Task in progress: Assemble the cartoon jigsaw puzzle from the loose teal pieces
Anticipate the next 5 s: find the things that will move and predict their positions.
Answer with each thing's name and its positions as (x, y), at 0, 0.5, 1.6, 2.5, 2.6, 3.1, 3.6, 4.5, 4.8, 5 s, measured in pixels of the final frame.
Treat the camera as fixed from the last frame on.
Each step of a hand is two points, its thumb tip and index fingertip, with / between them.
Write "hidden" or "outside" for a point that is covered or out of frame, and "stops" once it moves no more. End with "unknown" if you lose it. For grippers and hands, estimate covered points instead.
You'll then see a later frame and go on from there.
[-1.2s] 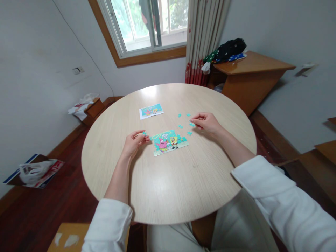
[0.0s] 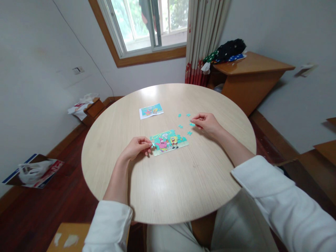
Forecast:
left hand: (155, 145)/(151, 146) (156, 148)/(153, 149) (156, 149)/(154, 148) (156, 149)/(152, 150) (156, 149)/(152, 150) (155, 150)/(152, 151) (140, 135)/(139, 137) (148, 137)/(147, 136) stops
right hand: (189, 121)/(193, 122) (189, 121)/(192, 122) (188, 121)/(192, 122) (188, 122)/(192, 123) (188, 122)/(192, 123) (188, 122)/(192, 123) (190, 120)/(193, 121) (199, 115)/(198, 114) stops

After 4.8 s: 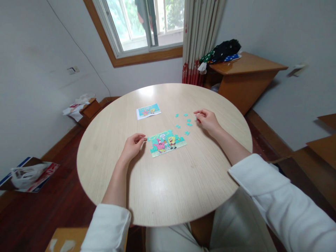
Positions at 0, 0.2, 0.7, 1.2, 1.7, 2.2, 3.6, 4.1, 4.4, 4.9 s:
teal jigsaw piece: (189, 120) (189, 120) (189, 120) (189, 120) (190, 122) (191, 121) (191, 121) (198, 114) (197, 112) (194, 115)
left hand: (147, 138)/(145, 138) (146, 139)/(146, 138) (143, 143)/(146, 139) (139, 141)/(142, 139) stops
right hand: (194, 115)/(194, 114) (194, 116)/(193, 115) (196, 117)/(193, 116) (192, 121)/(188, 120) (192, 121)/(192, 121) (192, 122)/(192, 121) (192, 119)/(191, 116) (198, 112)/(201, 108) (197, 114)/(200, 108) (191, 115)/(194, 113)

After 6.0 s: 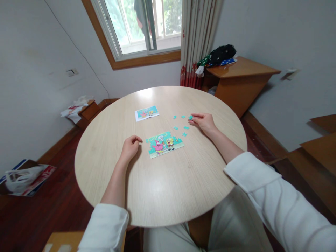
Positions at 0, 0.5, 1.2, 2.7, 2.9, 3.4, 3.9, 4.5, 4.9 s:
teal jigsaw piece: (191, 118) (194, 116) (194, 117) (168, 132) (163, 135) hidden hidden hidden hidden
right hand: (191, 119)/(191, 116) (193, 116)/(191, 113) (191, 115)/(192, 116) (167, 132)/(166, 132) (164, 137)/(160, 136) (170, 128)/(166, 124) (189, 117)/(186, 117) (183, 119)/(183, 119) (183, 119)/(185, 119)

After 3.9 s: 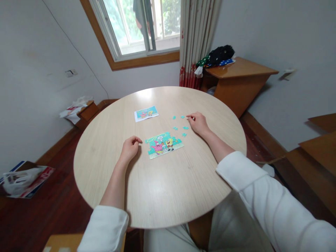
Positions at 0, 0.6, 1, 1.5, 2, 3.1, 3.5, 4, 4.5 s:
teal jigsaw piece: (176, 129) (176, 129) (176, 129) (176, 129) (176, 129) (176, 128) (177, 126) (184, 118) (183, 119)
right hand: (189, 117)/(186, 117) (182, 119)/(182, 120) (183, 120)/(184, 119) (183, 119)/(183, 120) (178, 123)/(175, 123) (176, 129)/(176, 127) (176, 126)/(178, 125) (180, 118)/(186, 118) (178, 119)/(184, 119)

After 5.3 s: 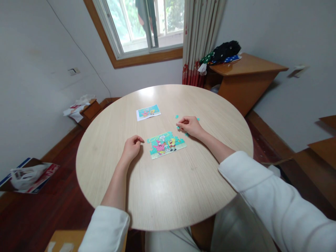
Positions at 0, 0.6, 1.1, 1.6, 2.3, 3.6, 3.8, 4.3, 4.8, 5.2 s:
teal jigsaw piece: (178, 127) (178, 126) (178, 125) (174, 131) stops
right hand: (174, 124)/(179, 126) (175, 123)/(178, 124) (175, 123)/(177, 124) (173, 128)/(173, 129) (172, 130)/(172, 131) (179, 122)/(179, 124) (188, 115)/(189, 117) (189, 116)/(189, 118) (192, 119)/(191, 120) (191, 120)/(188, 118)

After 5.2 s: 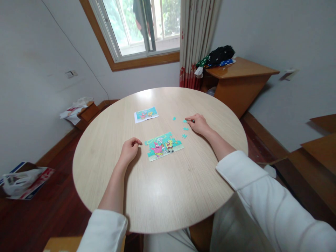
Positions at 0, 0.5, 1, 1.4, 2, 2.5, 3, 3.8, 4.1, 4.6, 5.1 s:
teal jigsaw piece: (194, 121) (194, 121) (194, 121) (194, 122) (194, 120) (193, 117) (193, 118) (183, 121) (184, 120) (193, 121) (193, 121)
right hand: (188, 121)/(185, 120) (198, 119)/(193, 118) (194, 120)/(194, 121) (192, 122)/(194, 121) (192, 121)/(191, 119) (191, 115)/(193, 116) (191, 114)/(193, 115) (183, 124)/(182, 119) (183, 121)/(183, 119) (194, 120)/(192, 119) (194, 121)/(194, 118)

